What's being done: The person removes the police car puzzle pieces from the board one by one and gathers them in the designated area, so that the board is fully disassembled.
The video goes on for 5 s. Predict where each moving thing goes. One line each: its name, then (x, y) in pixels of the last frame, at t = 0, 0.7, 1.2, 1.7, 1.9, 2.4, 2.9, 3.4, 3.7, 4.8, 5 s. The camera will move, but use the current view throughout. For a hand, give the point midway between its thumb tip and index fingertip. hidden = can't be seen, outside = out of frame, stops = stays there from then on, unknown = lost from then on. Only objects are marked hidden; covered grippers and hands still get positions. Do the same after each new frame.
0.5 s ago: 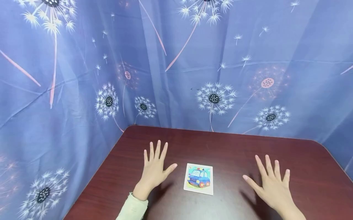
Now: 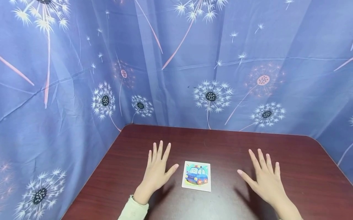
left hand: (176, 154) (186, 162) (192, 169) (198, 179) (200, 183) (202, 189) stops
right hand: (246, 159) (234, 154) (220, 151) (209, 151) (206, 151) (196, 156) (192, 162) (191, 168) (192, 168) (193, 164) (195, 162)

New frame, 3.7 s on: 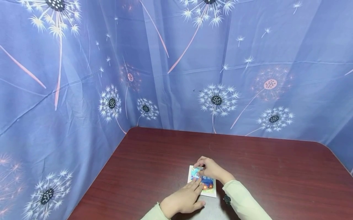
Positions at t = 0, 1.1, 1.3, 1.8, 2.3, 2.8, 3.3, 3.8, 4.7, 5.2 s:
turquoise and yellow corner puzzle piece: (195, 171) (195, 169) (198, 167) (210, 164) (221, 167) (224, 169) (224, 169) (224, 169) (224, 169) (223, 172)
right hand: (197, 172) (198, 168) (201, 166) (213, 163) (224, 167) (227, 168) (227, 168) (227, 167) (223, 166) (212, 164)

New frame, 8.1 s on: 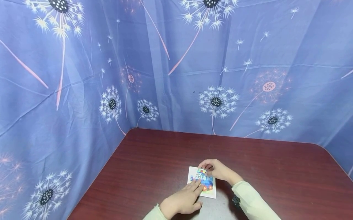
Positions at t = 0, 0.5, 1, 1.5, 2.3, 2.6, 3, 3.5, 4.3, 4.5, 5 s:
puzzle piece with police roof lights: (201, 172) (201, 172) (204, 170) (212, 167) (234, 169) (236, 171) stops
right hand: (204, 172) (203, 171) (206, 169) (213, 165) (236, 168) (238, 169) (239, 170) (239, 170) (239, 170) (239, 170) (233, 165)

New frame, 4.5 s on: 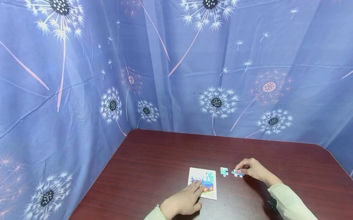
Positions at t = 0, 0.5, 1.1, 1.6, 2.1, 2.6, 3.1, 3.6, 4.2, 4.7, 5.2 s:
light blue corner puzzle piece: (210, 176) (210, 176) (210, 176) (210, 176) (210, 176) (210, 175) (210, 175) (212, 173) (222, 168) (237, 167) (250, 172)
right hand: (239, 171) (234, 166) (217, 169) (210, 175) (210, 179) (210, 178) (210, 176) (213, 172) (223, 166) (238, 165) (250, 168)

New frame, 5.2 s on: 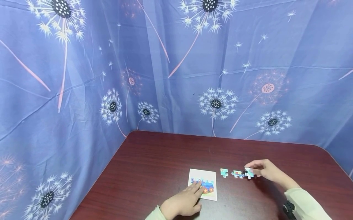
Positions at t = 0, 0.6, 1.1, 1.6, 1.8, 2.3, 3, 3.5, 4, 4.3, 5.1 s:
right hand: (250, 169) (254, 173) (254, 172) (253, 172) (253, 172) (251, 169) (221, 165) (201, 174) (196, 180) stops

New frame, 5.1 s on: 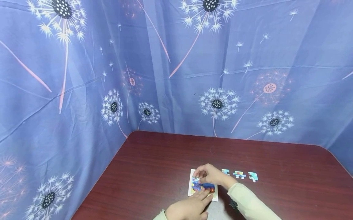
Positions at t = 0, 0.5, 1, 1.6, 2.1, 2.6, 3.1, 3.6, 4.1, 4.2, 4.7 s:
puzzle piece with blue car hood: (196, 182) (197, 180) (209, 170) (222, 172) (228, 181) (228, 183) (228, 183) (228, 183) (228, 184) (228, 184) hidden
right hand: (197, 181) (198, 177) (208, 168) (222, 170) (229, 177) (229, 181) (229, 181) (228, 181) (220, 177) (218, 177) (207, 179)

